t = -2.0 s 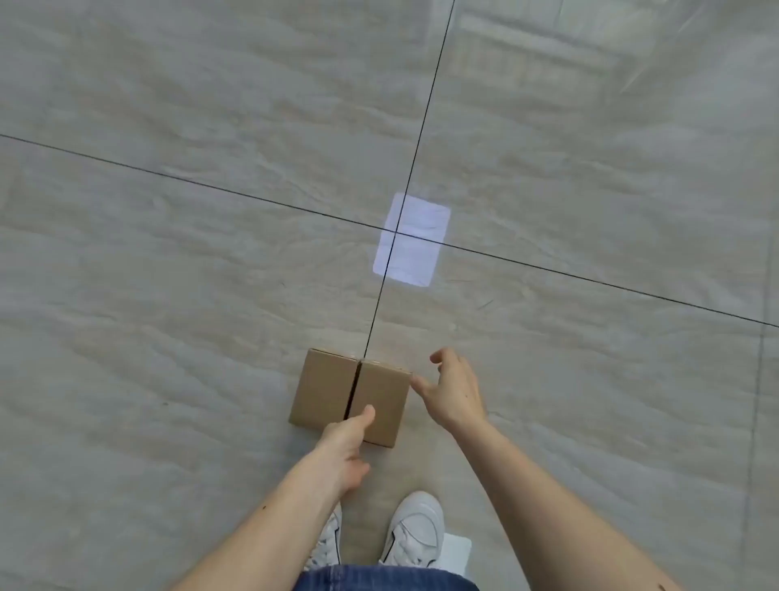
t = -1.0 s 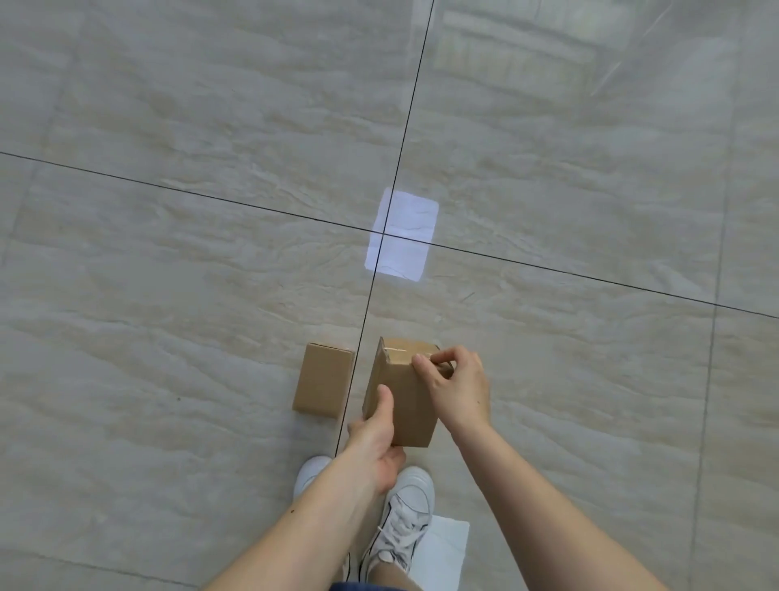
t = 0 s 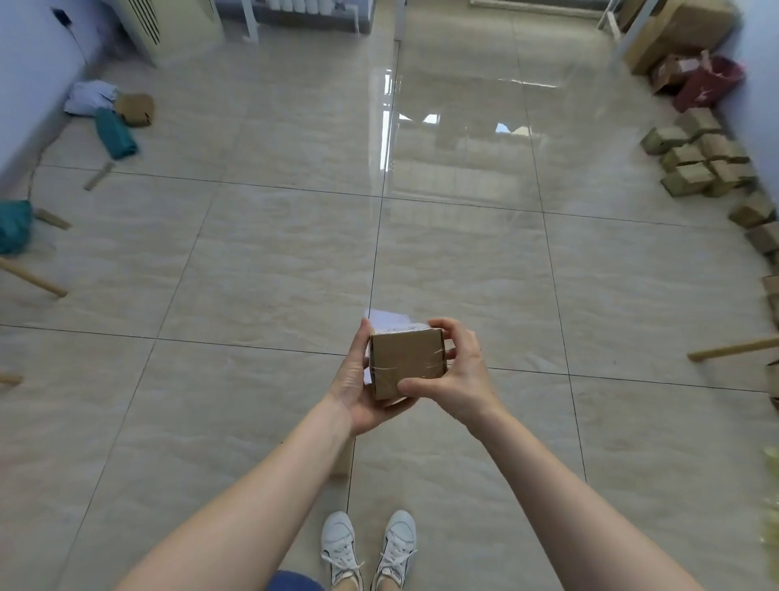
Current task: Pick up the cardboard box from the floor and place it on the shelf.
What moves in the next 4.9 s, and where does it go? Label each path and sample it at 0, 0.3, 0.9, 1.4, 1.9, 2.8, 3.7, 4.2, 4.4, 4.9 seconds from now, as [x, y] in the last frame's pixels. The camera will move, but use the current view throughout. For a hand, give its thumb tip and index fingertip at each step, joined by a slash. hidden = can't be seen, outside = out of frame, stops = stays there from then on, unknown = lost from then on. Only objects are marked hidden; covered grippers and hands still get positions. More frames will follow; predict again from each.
small cardboard box with white label: [407, 362] [422, 351] [431, 323] [437, 307] [470, 338] [489, 343] [472, 263] [514, 169] [548, 125] [550, 19]
left hand: [374, 316]/[405, 347] [407, 320]/[417, 334] [435, 307]/[407, 305] [422, 286]/[407, 286] [433, 296]/[411, 304] [466, 310]/[435, 311] [461, 255]/[426, 243] [496, 170]/[464, 161] [532, 123]/[489, 120] [535, 15]/[503, 28]
right hand: [399, 386]/[424, 323] [415, 356]/[447, 321] [454, 306]/[470, 284] [474, 290]/[506, 269] [511, 306]/[498, 300] [529, 302]/[520, 312] [498, 244]/[510, 246] [543, 171]/[540, 158] [574, 124]/[568, 115] [568, 15]/[572, 21]

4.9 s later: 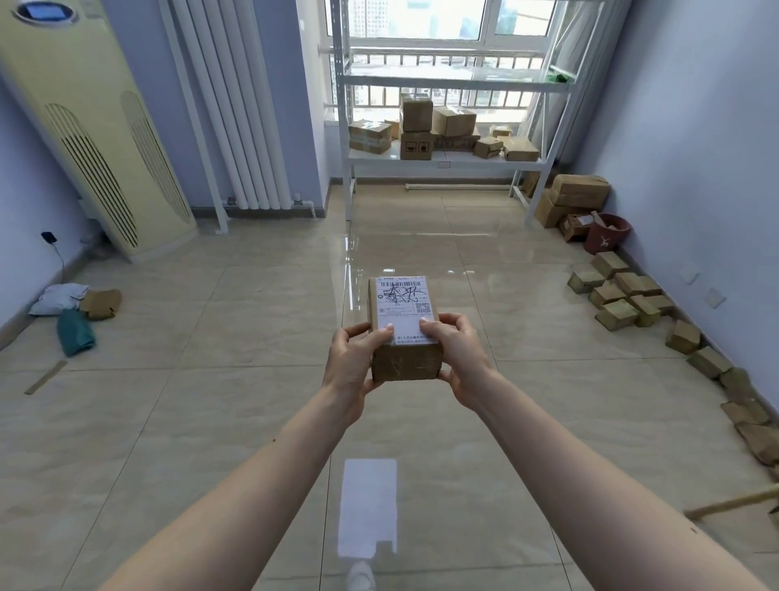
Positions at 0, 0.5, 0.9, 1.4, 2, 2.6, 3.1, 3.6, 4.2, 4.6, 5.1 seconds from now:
small cardboard box with white label: [404, 328] [396, 223] [399, 172] [375, 130] [374, 97] [370, 74] [374, 63] [379, 53] stops
left hand: [391, 328]/[372, 325] [387, 228]/[375, 233] [390, 180]/[379, 189] [368, 137]/[362, 146] [369, 103]/[364, 109] [366, 79]/[362, 86] [371, 67]/[368, 72] [378, 58]/[374, 64] [377, 62]/[377, 65] [377, 64]/[378, 65] [376, 70]/[374, 65]
right hand: [420, 322]/[429, 317] [410, 227]/[417, 227] [408, 177]/[414, 179] [383, 137]/[389, 140] [380, 102]/[385, 105] [376, 81]/[380, 83] [379, 68]/[383, 70] [382, 57]/[385, 59] [382, 61]/[386, 65] [382, 63]/[385, 67] [382, 68]/[386, 66]

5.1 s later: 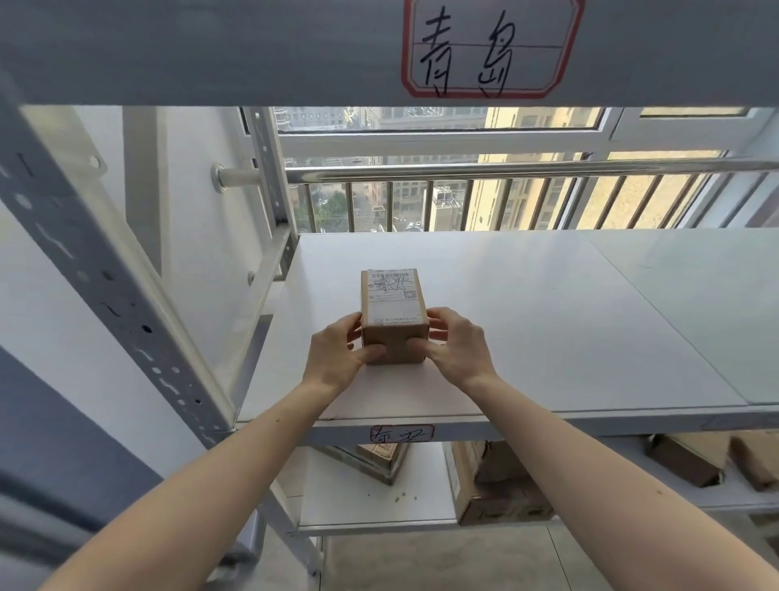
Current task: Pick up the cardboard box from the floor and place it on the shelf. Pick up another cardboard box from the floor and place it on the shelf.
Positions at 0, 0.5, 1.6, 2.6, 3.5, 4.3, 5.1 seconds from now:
small cardboard box with white label: [394, 314] [388, 287] [385, 269] [400, 290] hidden hidden hidden
left hand: [384, 348]/[372, 313] [378, 319]/[372, 294] [370, 300]/[344, 281] [260, 411]/[248, 403] unknown
right hand: [408, 342]/[422, 315] [402, 313]/[409, 294] [398, 302]/[426, 276] [317, 381]/[319, 373] unknown

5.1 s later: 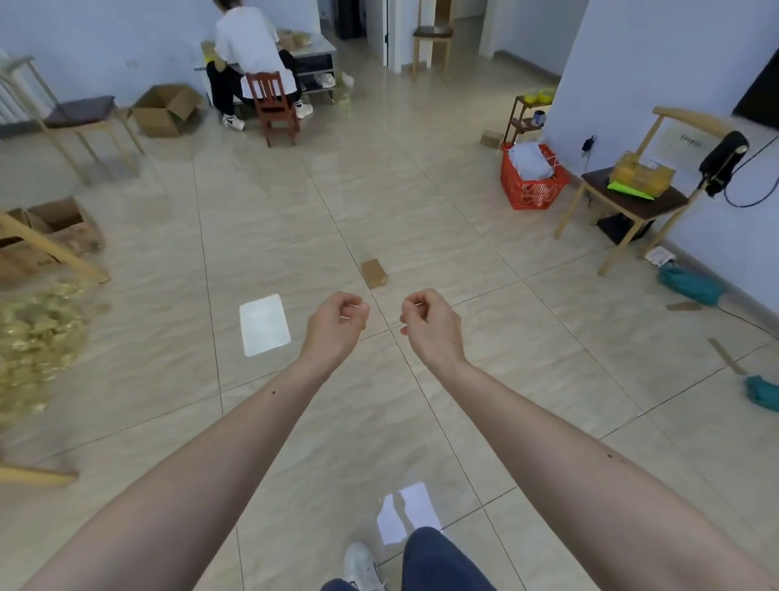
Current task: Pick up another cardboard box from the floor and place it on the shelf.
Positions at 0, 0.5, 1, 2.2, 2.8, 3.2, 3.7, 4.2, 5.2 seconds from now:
left hand: [364, 305]/[363, 306] [321, 220]/[322, 224] [308, 164]/[308, 168] [338, 100]/[339, 104] [364, 102]/[363, 102] [397, 106]/[395, 105] [411, 128]/[412, 132] [400, 157]/[400, 162] [380, 258]/[389, 267]
right hand: [407, 304]/[401, 309] [354, 217]/[351, 222] [334, 164]/[332, 168] [351, 110]/[349, 111] [364, 111]/[365, 112] [388, 119]/[390, 121] [390, 137]/[391, 136] [376, 160]/[376, 159] [372, 263]/[363, 273]

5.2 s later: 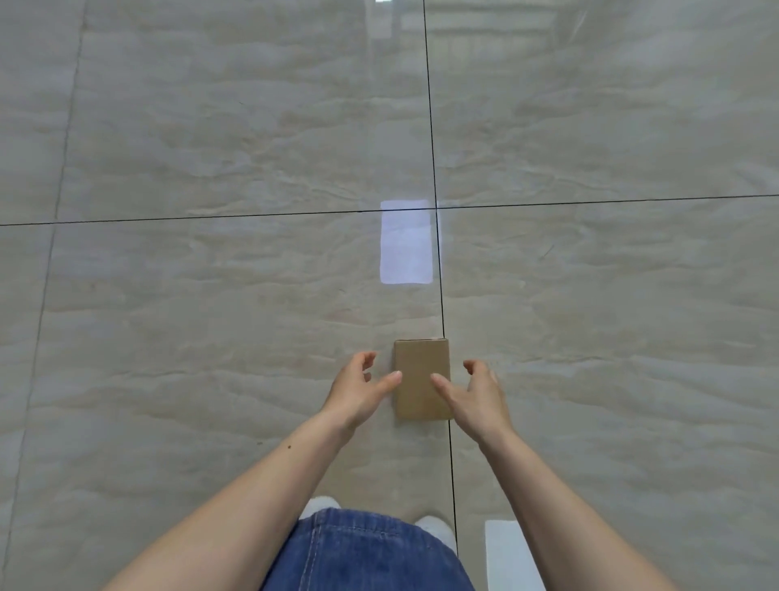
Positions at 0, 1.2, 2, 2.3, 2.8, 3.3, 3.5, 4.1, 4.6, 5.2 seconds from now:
small cardboard box with white label: [421, 379] [445, 400] hidden hidden hidden hidden hidden hidden hidden hidden
left hand: [401, 372]/[376, 353] [425, 414]/[391, 337] unknown
right hand: [433, 372]/[464, 361] [457, 400]/[481, 378] unknown

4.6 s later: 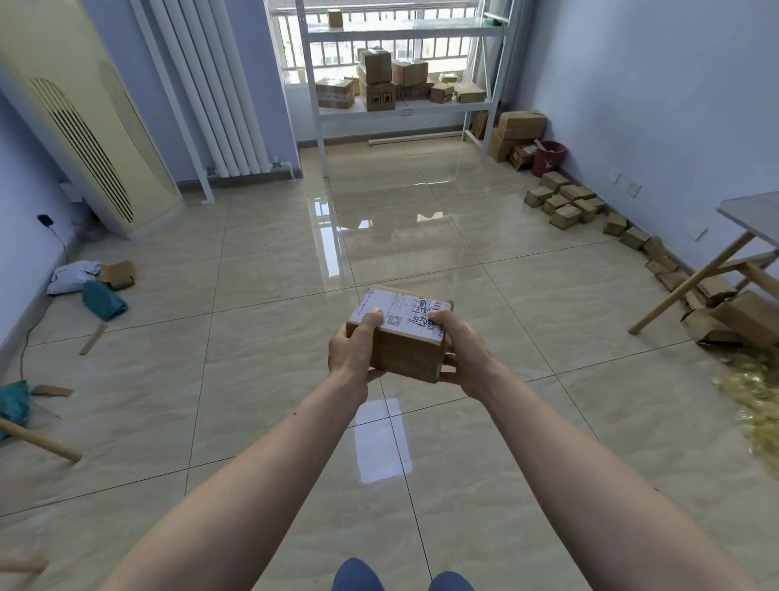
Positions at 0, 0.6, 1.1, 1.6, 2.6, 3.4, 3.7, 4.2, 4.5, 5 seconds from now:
small cardboard box with white label: [400, 333] [415, 338] [419, 324] [419, 305] [382, 200] [376, 118] [360, 96] [354, 72] [352, 54] [338, 35]
left hand: [378, 315]/[368, 323] [387, 318]/[376, 317] [397, 308]/[382, 315] [401, 293]/[384, 293] [373, 194]/[364, 195] [370, 112]/[363, 117] [355, 90]/[348, 94] [349, 68]/[344, 70] [348, 51]/[343, 54] [336, 35]/[335, 32]
right hand: [426, 316]/[421, 328] [441, 322]/[437, 326] [435, 304]/[436, 317] [435, 294]/[439, 306] [396, 196]/[396, 203] [386, 115]/[385, 121] [370, 94]/[373, 99] [362, 70]/[365, 76] [358, 52]/[361, 56] [344, 35]/[346, 37]

